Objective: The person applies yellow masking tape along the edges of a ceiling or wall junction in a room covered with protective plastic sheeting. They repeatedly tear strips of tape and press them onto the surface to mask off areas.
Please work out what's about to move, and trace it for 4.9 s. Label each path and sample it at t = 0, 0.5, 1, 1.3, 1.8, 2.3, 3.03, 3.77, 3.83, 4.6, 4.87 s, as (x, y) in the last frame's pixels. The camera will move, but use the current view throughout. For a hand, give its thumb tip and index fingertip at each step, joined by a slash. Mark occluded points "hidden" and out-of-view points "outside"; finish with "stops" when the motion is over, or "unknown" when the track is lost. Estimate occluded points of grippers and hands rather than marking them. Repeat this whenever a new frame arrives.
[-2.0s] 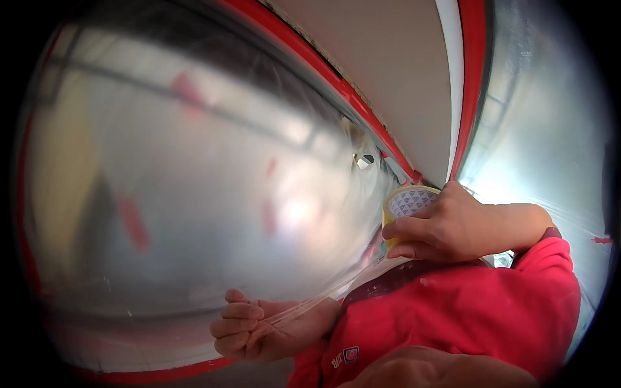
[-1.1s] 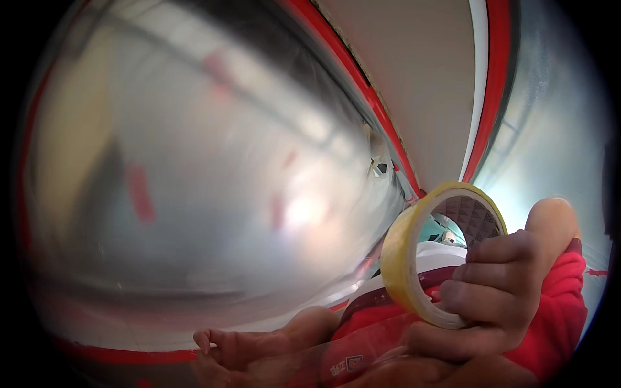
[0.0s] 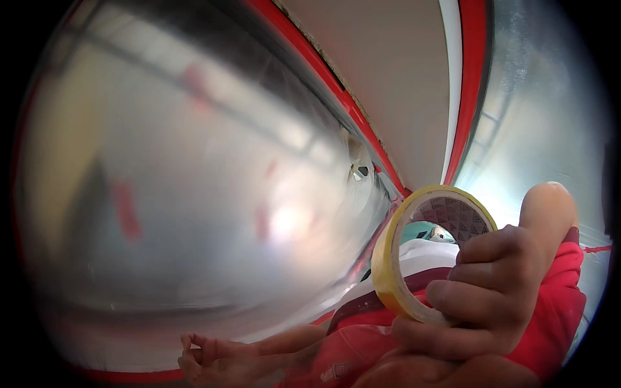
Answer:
yellow tape roll: (434, 255) (421, 234) (408, 238) (411, 218) (457, 247) (510, 212) (522, 178) (398, 176) (394, 174) (384, 170) (382, 170)
strip of clear tape: (296, 361) (312, 354) (310, 354) (300, 360) (291, 369) (293, 352) (308, 294) (308, 107) (306, 107) (303, 105) (299, 106)
left hand: (208, 364)/(208, 365) (214, 352)/(214, 352) (207, 350)/(207, 349) (201, 348)/(203, 347) (195, 346)/(198, 346) (194, 312)/(201, 309) (204, 257)/(204, 248) (307, 54)/(306, 51) stops
right hand: (424, 313)/(403, 320) (426, 284)/(416, 300) (418, 252)/(412, 251) (410, 224)/(402, 209) (454, 238)/(448, 244) (515, 256)/(505, 247) (470, 203)/(472, 180) (353, 118)/(357, 117) (351, 116)/(355, 117) (344, 110)/(348, 114) (342, 111)/(348, 114)

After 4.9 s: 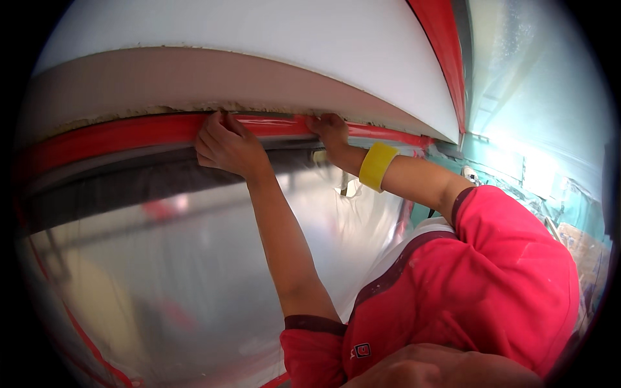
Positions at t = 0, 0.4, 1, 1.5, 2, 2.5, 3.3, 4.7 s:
yellow tape roll: (377, 166) (380, 163) (380, 160) (442, 176) (460, 186) (466, 190) (507, 296) (508, 326)
strip of clear tape: (271, 124) (271, 121) (267, 126) (287, 128) (284, 125) (290, 126) (316, 105) hidden
left hand: (229, 115)/(222, 112) (209, 112)/(172, 119) (295, 130)/(271, 112) (318, 135)/(303, 118) (258, 132)/(237, 110) (314, 142)/(302, 116) (425, 233)/(423, 222) (445, 198)/(443, 195)
right hand: (310, 120)/(319, 117) (311, 119)/(319, 115) (311, 120)/(317, 118) (380, 145)/(384, 141) (410, 161)/(412, 162) (419, 165)/(419, 167) (489, 256)/(490, 257) (516, 310)/(531, 315)

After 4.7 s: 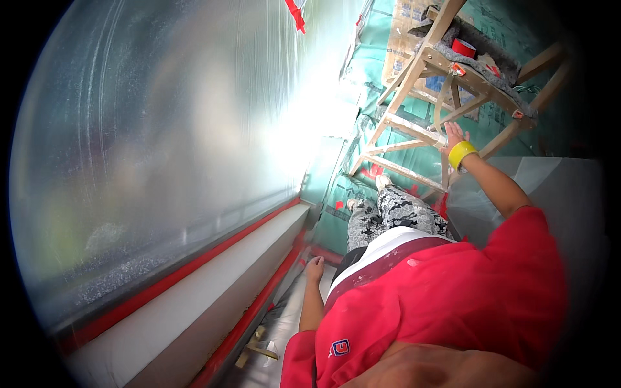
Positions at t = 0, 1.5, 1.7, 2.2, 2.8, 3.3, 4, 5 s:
yellow tape roll: (462, 154) (444, 128) (441, 132) (498, 139) (500, 38) (525, 3) (508, 3) (529, 34)
left hand: (323, 257)/(322, 256) (395, 132)/(396, 133) (437, 65)/(438, 68) (454, 49)/(457, 49) (464, 55)/(467, 54) (473, 22)/(479, 23) outside (322, 149)/(324, 150)
right hand: (443, 151)/(447, 123) (435, 125)/(437, 122) (433, 124)/(434, 122) (471, 133)/(465, 118) (485, 48)/(482, 43) (517, 20)/(512, 15) (500, 8)/(499, 7) (500, 8)/(497, 2)

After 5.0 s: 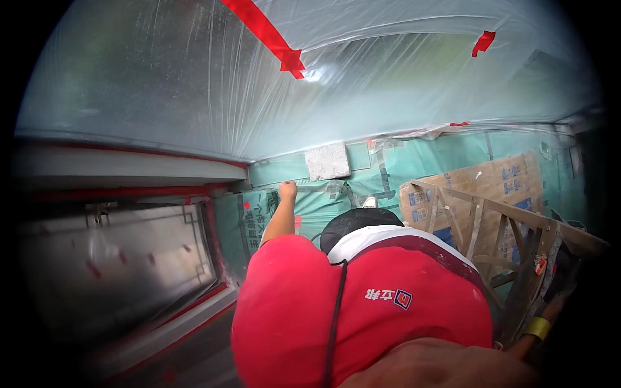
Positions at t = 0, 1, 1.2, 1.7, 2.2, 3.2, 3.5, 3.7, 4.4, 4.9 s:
yellow tape roll: (538, 328) (558, 285) (562, 274) (391, 243) (236, 177) (184, 162) (206, 159) (221, 169) (251, 173) (254, 170)
wooden-handled paintbrush: hidden hidden hidden (363, 204) (227, 179) (184, 177) (199, 170) (212, 177) (239, 172) (247, 179)
left hand: (292, 182)/(294, 184) (335, 257)/(336, 257) (313, 256)/(315, 257) (298, 271)/(300, 272) (277, 273)/(281, 273) (231, 262)/(234, 261) (231, 233)/(233, 234) (241, 228)/(242, 232) (251, 218)/(239, 231) (252, 218)/(239, 232)
right hand: (553, 284)/(558, 277) (579, 252)/(587, 240) (580, 225)/(588, 213) (351, 195)/(358, 191) (226, 189)/(229, 185) (185, 185)/(186, 177) (200, 176)/(201, 171) (215, 182)/(214, 179) (243, 177)/(241, 176) (243, 173)/(246, 172)

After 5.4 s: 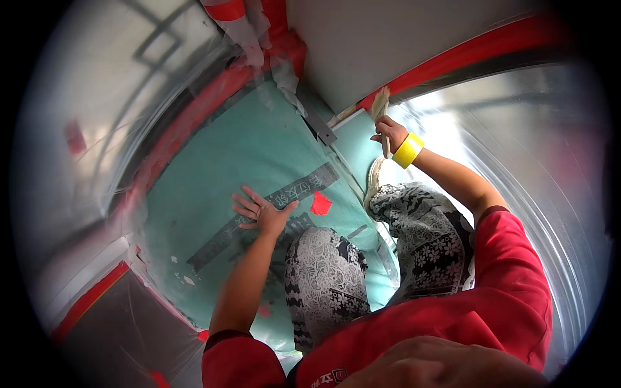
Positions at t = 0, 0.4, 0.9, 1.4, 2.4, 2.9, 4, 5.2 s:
yellow tape roll: (408, 150) (383, 140) (376, 128) (390, 159) (383, 137) (378, 129) (383, 173) (381, 123)
wooden-handled paintbrush: (381, 116) (367, 118) (369, 104) (376, 122) (374, 111) (363, 111) (371, 156) (368, 142)
right hand: (374, 139)/(381, 132) (359, 127)/(365, 125) (359, 102)/(364, 106) (364, 136)/(371, 137) (363, 117)/(368, 117) (358, 122)/(355, 117) (367, 169)/(364, 164) (362, 100)/(361, 90)

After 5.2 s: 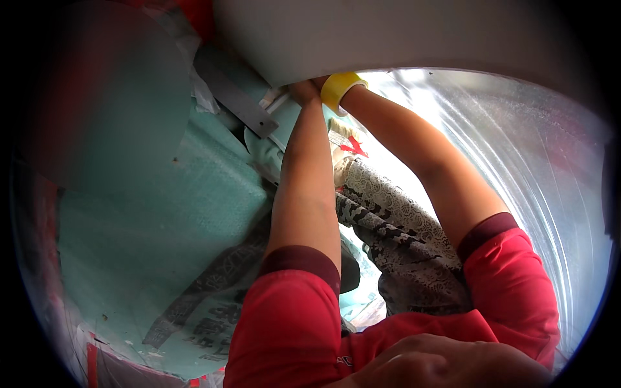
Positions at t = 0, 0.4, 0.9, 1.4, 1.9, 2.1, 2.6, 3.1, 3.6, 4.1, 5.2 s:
yellow tape roll: (342, 91) (339, 91) (336, 92) (339, 94) (348, 115) (347, 110) (342, 102) (345, 115) (345, 113) (345, 113) (340, 103)
left hand: (293, 58)/(301, 51) (296, 57)/(302, 53) (293, 61)/(297, 54) (305, 63)/(302, 62) (304, 69)/(303, 63) (311, 68)/(304, 66) (311, 67)/(306, 62) (307, 70)/(305, 65) (307, 65)/(304, 60) (309, 69)/(307, 66) (310, 67)/(306, 67)
right hand: (312, 60)/(308, 46) (309, 61)/(305, 49) (309, 72)/(303, 62) (312, 75)/(305, 66) (327, 90)/(313, 69) (327, 89)/(317, 67) (321, 84)/(317, 60) (331, 96)/(323, 70) (327, 93)/(319, 67) (330, 93)/(322, 67) (319, 86)/(315, 65)

